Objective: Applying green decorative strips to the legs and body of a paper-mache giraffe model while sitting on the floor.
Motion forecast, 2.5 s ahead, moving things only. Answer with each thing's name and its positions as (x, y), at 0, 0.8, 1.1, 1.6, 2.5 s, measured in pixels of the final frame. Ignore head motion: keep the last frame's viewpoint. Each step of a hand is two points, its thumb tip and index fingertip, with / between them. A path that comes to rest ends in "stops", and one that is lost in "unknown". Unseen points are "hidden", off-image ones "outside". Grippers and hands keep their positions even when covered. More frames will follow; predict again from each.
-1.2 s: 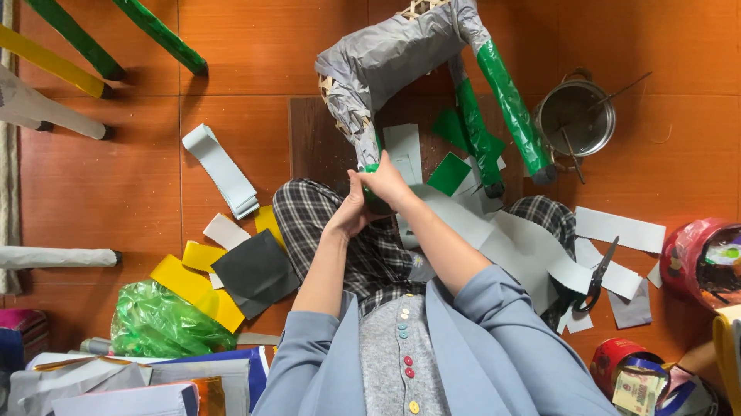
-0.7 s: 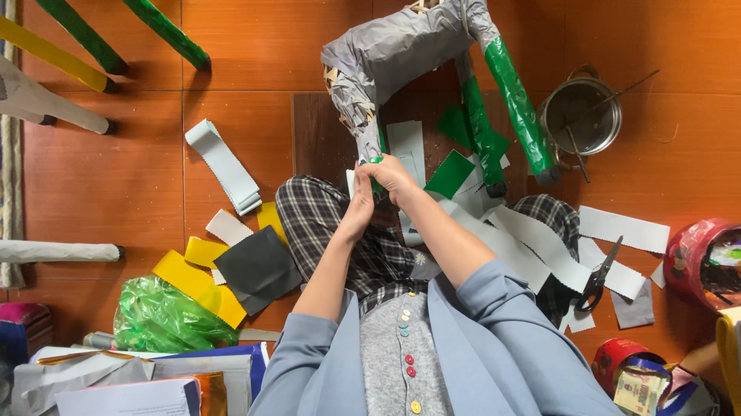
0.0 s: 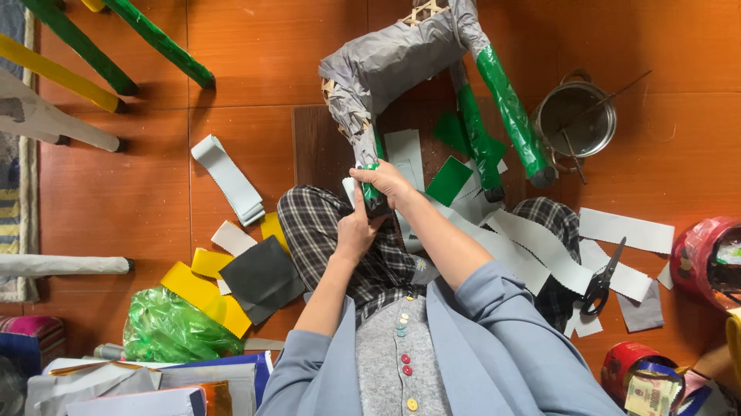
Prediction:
paper-mache giraffe model: (396, 62) (401, 61) (403, 59) (414, 56) (420, 47)
long green strip with white backing: (461, 229) (464, 229) (453, 224) (398, 215) (348, 178)
left hand: (390, 216)/(358, 185) (337, 213)/(310, 196) (357, 207)/(371, 210) (354, 196)/(370, 205) (352, 184)/(352, 179)
right hand: (348, 175)/(359, 169) (350, 175)/(357, 169) (348, 173)/(355, 168) (351, 164)/(356, 162) (360, 161)/(362, 162)

